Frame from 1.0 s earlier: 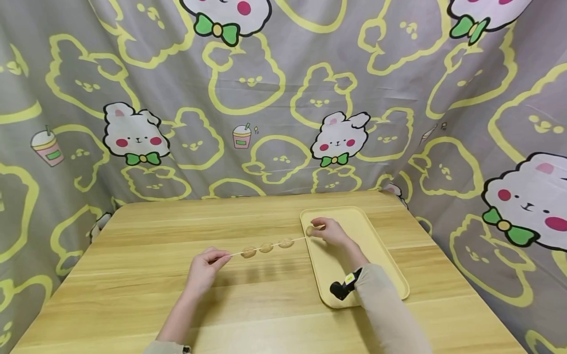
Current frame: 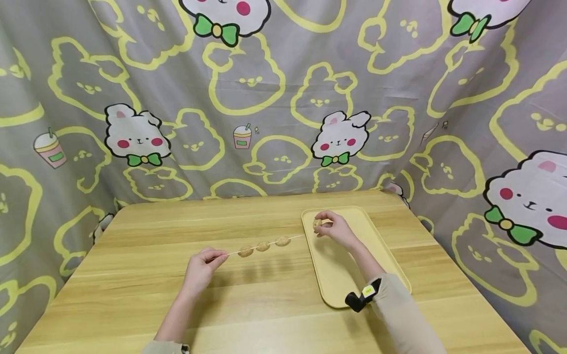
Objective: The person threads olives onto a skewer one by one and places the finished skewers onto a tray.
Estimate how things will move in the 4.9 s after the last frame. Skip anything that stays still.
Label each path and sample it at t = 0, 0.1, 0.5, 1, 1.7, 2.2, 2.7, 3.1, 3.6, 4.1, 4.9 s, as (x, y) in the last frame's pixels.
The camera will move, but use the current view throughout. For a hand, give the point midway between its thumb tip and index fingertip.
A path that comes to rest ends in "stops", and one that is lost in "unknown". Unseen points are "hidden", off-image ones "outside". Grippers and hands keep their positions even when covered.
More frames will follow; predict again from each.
wooden skewer with three olives: (262, 246) (262, 246) (265, 244) (266, 244) (267, 244) (268, 242) (267, 243) (269, 243) (277, 242) (290, 250) (306, 241)
green olive: (317, 224) (316, 224) (315, 228) (310, 230) (309, 230) (306, 230) (304, 230) (306, 229) (309, 227) (312, 225) (313, 214)
left hand: (226, 257) (227, 257) (229, 256) (230, 255) (231, 255) (232, 254) (232, 254) (233, 253) (241, 257) (262, 281) (299, 280)
right hand: (316, 225) (314, 225) (311, 230) (309, 232) (308, 232) (305, 233) (303, 233) (304, 232) (308, 229) (312, 225) (363, 224)

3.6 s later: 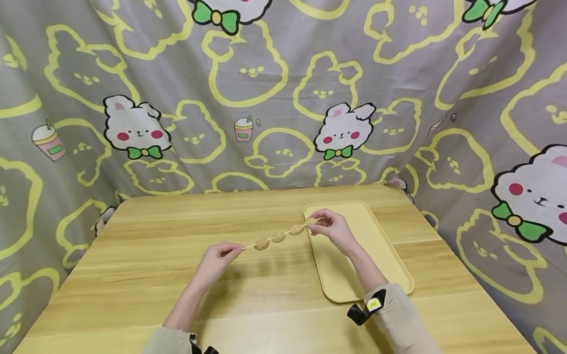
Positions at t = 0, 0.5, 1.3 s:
wooden skewer with three olives: (278, 237) (291, 246) (308, 237)
green olive: (311, 222) (315, 221) (315, 210)
left hand: (242, 252) (264, 276) (300, 276)
right hand: (311, 225) (314, 221) (366, 220)

